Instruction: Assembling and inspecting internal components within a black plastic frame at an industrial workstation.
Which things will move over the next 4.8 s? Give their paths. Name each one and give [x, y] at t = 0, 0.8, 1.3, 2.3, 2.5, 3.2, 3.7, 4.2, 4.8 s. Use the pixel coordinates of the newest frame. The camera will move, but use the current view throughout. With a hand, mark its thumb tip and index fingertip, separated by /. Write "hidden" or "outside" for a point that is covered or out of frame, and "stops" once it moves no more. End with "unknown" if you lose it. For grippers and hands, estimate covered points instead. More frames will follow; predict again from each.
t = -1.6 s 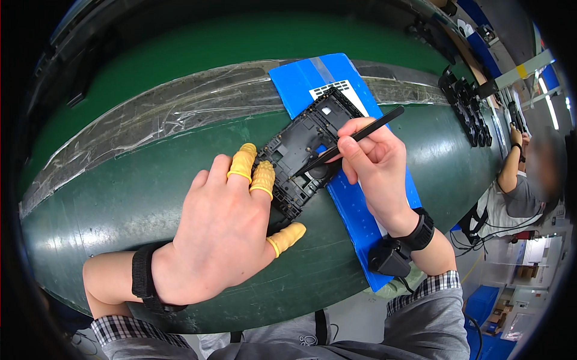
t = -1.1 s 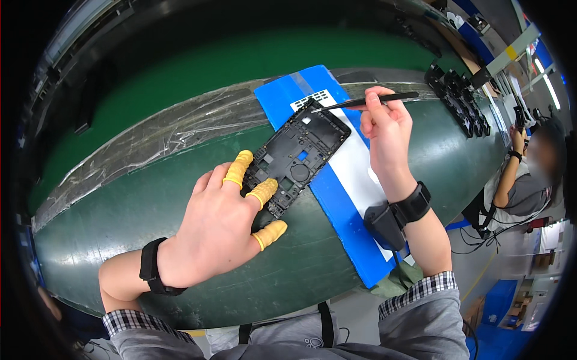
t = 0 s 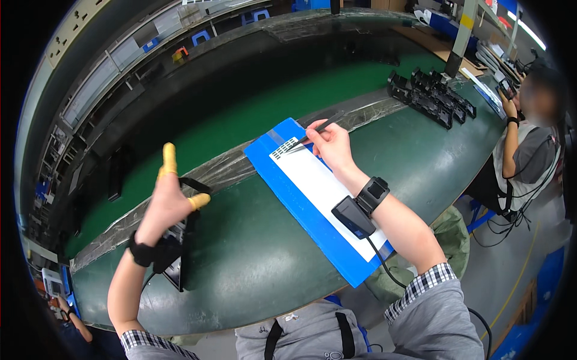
black tweezers: [311, 134] [309, 131] [315, 129] [327, 126] [300, 158] [290, 195] [287, 200] [289, 198] [291, 194]
black plastic frame: [179, 236] [162, 151] stops
black plastic frame: [421, 102] [421, 102] [432, 106] [266, 221] [256, 224] [258, 218] stops
left hand: [200, 197]/[168, 143] [180, 139]/[152, 124] [404, 85]/[407, 79] [226, 239]/[240, 231] [230, 233]/[239, 212] [245, 247]/[249, 235] stops
right hand: [308, 131]/[309, 130] [304, 131]/[304, 131] [303, 132]/[305, 132] [327, 119]/[327, 121] [300, 148]/[299, 148] [286, 195]/[284, 191] [285, 196]/[284, 193] [285, 196]/[284, 193] [289, 190]/[288, 187]

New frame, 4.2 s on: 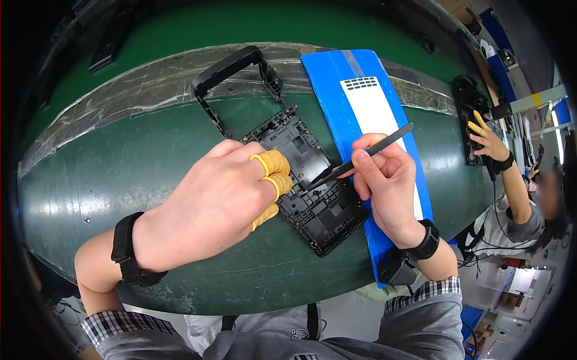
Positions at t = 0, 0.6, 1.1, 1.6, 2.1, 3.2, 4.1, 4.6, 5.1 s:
black tweezers: [360, 157] [365, 153] [425, 86] [399, 82] [420, 84] [375, 192] stops
black plastic frame: [293, 162] [292, 161] [288, 162] [286, 161] [287, 161] [283, 161] [279, 164] stops
left hand: [263, 207]/[277, 188] [265, 207]/[282, 187] [260, 209]/[291, 195] [265, 216]/[291, 194] [248, 235]/[276, 209] [252, 242]/[283, 211] [256, 244]/[281, 212] [258, 245]/[282, 212] unknown
right hand: [357, 152]/[354, 145] [368, 147]/[364, 141] [431, 79]/[425, 80] [405, 77]/[402, 74] [422, 77]/[418, 73] [378, 186]/[376, 179] [379, 190]/[378, 184] stops

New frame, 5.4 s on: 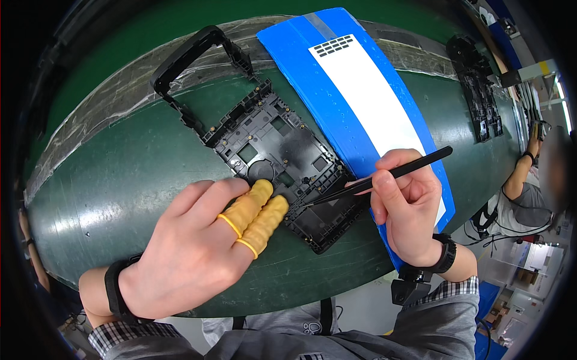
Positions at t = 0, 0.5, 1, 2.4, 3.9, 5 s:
black tweezers: [378, 178] [385, 170] [372, 123] [353, 138] [371, 39] [403, 54]
black plastic frame: [270, 150] [281, 148] [284, 144] [267, 140] [107, 243] [47, 84]
black plastic frame: outside outside outside outside outside [136, 1]
left hand: [244, 249]/[272, 208] [247, 248]/[290, 217] [250, 242]/[288, 215] [243, 255]/[274, 220] [159, 278]/[95, 240] [104, 32]/[106, 28]
right hand: [380, 174]/[380, 166] [393, 165]/[391, 157] [371, 118]/[369, 111] [348, 134]/[343, 128] [385, 29]/[379, 32] [407, 49]/[403, 46]

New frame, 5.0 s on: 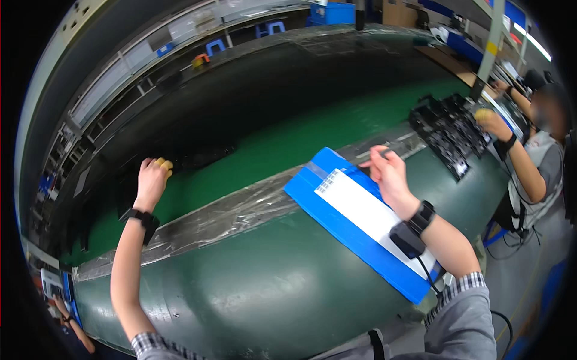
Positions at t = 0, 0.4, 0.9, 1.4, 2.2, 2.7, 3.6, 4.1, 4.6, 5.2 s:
black tweezers: [377, 158] [392, 156] [368, 226] [359, 233] [360, 232] [361, 232] [384, 158] [371, 159] [365, 162] [362, 163]
black plastic frame: [197, 159] [317, 241] [332, 243] [328, 243] [328, 244] [330, 244] [330, 245] [322, 243] [207, 292] [169, 226]
left hand: [169, 172]/[169, 168] [301, 290]/[297, 280] [323, 294]/[310, 259] [322, 294]/[307, 259] [320, 295]/[306, 260] [322, 295]/[307, 260] [320, 299]/[309, 255] [306, 312]/[243, 264] [236, 260]/[198, 200] [188, 250]/[160, 222]
right hand: [378, 154]/[375, 152] [392, 149]/[388, 151] [366, 224]/[365, 219] [361, 229]/[359, 225] [360, 228]/[358, 224] [361, 229]/[359, 225] [383, 161]/[380, 161] [378, 150]/[375, 151] [364, 159]/[361, 156] [365, 158]/[363, 159]

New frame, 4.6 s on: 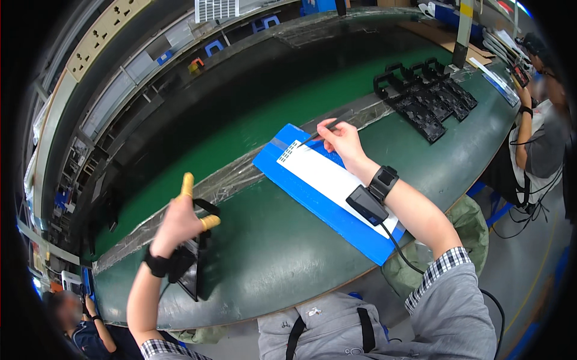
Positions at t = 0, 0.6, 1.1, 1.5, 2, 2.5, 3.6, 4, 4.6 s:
black tweezers: [320, 132] [319, 134] [323, 133] [327, 135] [332, 137] [337, 140] [324, 143] [298, 169] [292, 192]
black plastic frame: [193, 252] [171, 208] [168, 186] [166, 171] stops
black plastic frame: [413, 108] [413, 108] [413, 108] [410, 114] [426, 121] [225, 204] [261, 221] [260, 232] [254, 225]
left hand: [212, 222]/[183, 177] [184, 224]/[163, 204] [241, 100]/[233, 86] [386, 102]/[395, 90] [374, 141]/[385, 137] [215, 258]/[212, 247] [247, 263]/[239, 223] [240, 260]/[239, 220] [252, 259]/[254, 234]
right hand: [318, 130]/[317, 127] [321, 129]/[321, 130] [313, 134]/[313, 134] [313, 129]/[311, 134] [327, 141]/[318, 135] [331, 134]/[331, 135] [322, 135]/[323, 134] [297, 161]/[297, 159] [290, 188]/[290, 187]

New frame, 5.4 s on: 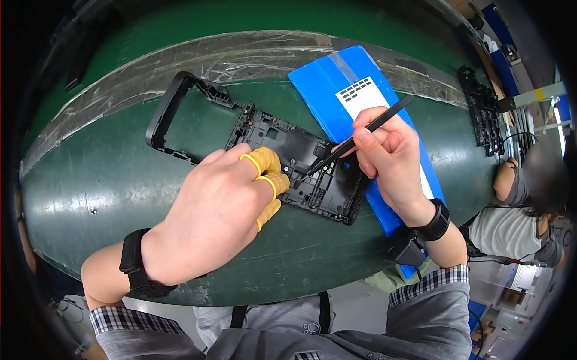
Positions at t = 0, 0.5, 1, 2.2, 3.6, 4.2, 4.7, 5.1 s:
black tweezers: [359, 137] [356, 139] [356, 139] [416, 85] [405, 158] [374, 188] stops
black plastic frame: [275, 153] [273, 153] hidden [278, 157] [287, 151] stops
right hand: [358, 130]/[355, 125] [357, 131]/[355, 127] [358, 130]/[355, 127] [427, 78]/[417, 78] [409, 144]/[400, 142] [377, 181]/[378, 174] [374, 184]/[377, 177] [375, 185]/[377, 178]

